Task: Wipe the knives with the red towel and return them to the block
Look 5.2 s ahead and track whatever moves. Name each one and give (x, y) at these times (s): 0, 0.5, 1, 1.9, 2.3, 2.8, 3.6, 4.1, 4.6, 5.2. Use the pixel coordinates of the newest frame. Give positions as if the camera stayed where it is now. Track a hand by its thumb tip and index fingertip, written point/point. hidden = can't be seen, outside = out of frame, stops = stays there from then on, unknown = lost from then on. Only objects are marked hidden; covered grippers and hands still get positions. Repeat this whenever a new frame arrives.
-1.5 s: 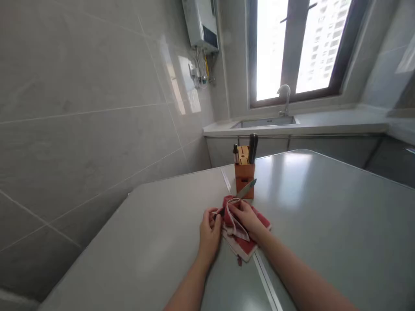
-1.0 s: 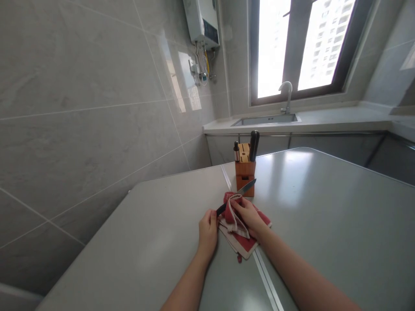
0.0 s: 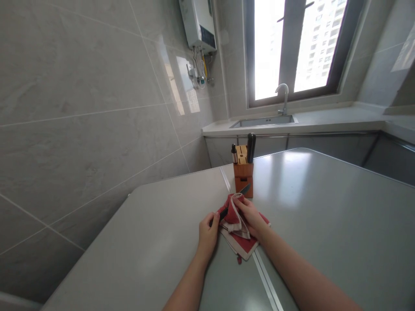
small black-handled knife: (231, 206) (229, 206) (228, 206) (228, 207) (228, 207) (222, 199) (232, 197) stops
left hand: (218, 214)/(221, 223) (214, 212)/(217, 221) (208, 211)/(212, 220) (208, 211)/(211, 221) (207, 211)/(211, 221) (204, 211)/(211, 219) (220, 214)/(222, 223) (215, 212)/(221, 222) stops
right hand: (235, 199)/(234, 200) (240, 194)/(239, 196) (243, 192)/(242, 195) (248, 190)/(248, 191) (252, 189)/(251, 194) (241, 192)/(240, 195) (231, 204)/(229, 202) (231, 204)/(230, 202) stops

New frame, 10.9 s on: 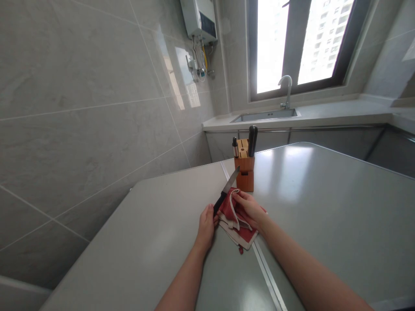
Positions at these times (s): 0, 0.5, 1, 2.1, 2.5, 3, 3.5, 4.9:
small black-handled knife: (225, 192) (233, 192) (236, 194) (236, 192) (230, 191) (233, 191) (230, 202) (230, 195)
left hand: (213, 204)/(216, 213) (219, 206)/(222, 214) (221, 207)/(224, 214) (222, 207)/(223, 215) (216, 205)/(221, 213) stops
right hand: (233, 194)/(231, 194) (232, 196)/(232, 194) (233, 196)/(232, 194) (233, 195)/(233, 193) (232, 195)/(232, 194) (230, 200)/(229, 198) (227, 201)/(227, 202) (225, 204)/(223, 202)

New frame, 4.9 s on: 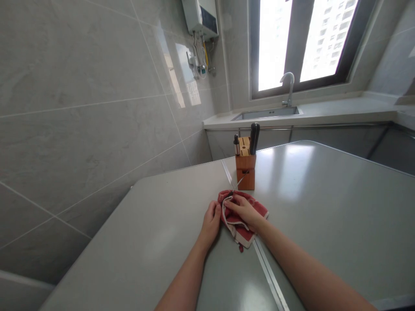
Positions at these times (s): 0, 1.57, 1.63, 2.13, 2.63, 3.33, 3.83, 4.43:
small black-handled knife: (231, 193) (240, 186) (240, 186) (239, 187) (238, 187) (237, 187) (236, 186) (242, 185)
left hand: (219, 205)/(223, 210) (221, 205)/(229, 201) (221, 205)/(228, 201) (218, 205)/(222, 215) unknown
right hand: (226, 202)/(224, 200) (225, 204)/(223, 201) (225, 203)/(223, 201) (229, 198)/(229, 198) (235, 192)/(233, 194) (231, 197)/(231, 196) (225, 205)/(225, 202) (223, 210)/(223, 204)

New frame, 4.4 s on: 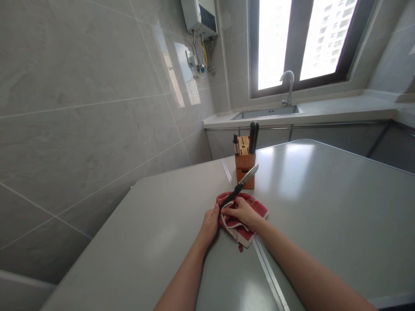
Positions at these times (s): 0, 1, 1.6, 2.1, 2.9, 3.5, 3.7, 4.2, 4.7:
left hand: (218, 204)/(229, 213) (220, 205)/(227, 216) (222, 206)/(222, 221) (226, 211)/(223, 222) (229, 211)/(227, 220) (225, 209)/(230, 212) (224, 208)/(230, 214) (221, 205)/(229, 214) (221, 205)/(222, 222)
right hand: (222, 210)/(223, 203) (223, 206)/(223, 201) (234, 191)/(233, 194) (226, 202)/(227, 202) (224, 202)/(222, 201) (224, 203)/(222, 200) (225, 203)/(222, 199) (224, 202)/(222, 200) (231, 192)/(231, 197)

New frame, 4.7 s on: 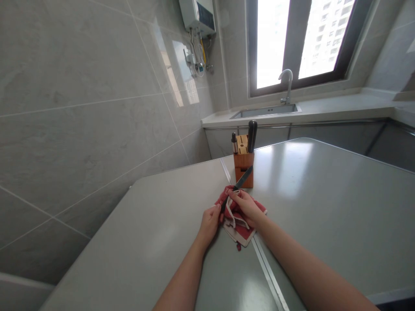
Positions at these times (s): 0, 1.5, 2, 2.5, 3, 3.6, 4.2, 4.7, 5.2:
small black-handled knife: (236, 187) (229, 177) (238, 162) (252, 131) (254, 129) (253, 139) (254, 136) (256, 142) (256, 142)
left hand: (219, 204)/(221, 221) (211, 203)/(211, 217) (214, 176)/(207, 193) (225, 121)/(214, 137) (232, 116)/(219, 133) (246, 128)/(231, 139) (250, 133)/(234, 130) (261, 124)/(240, 132) (257, 118)/(243, 127)
right hand: (230, 191)/(229, 196) (225, 201)/(221, 196) stops

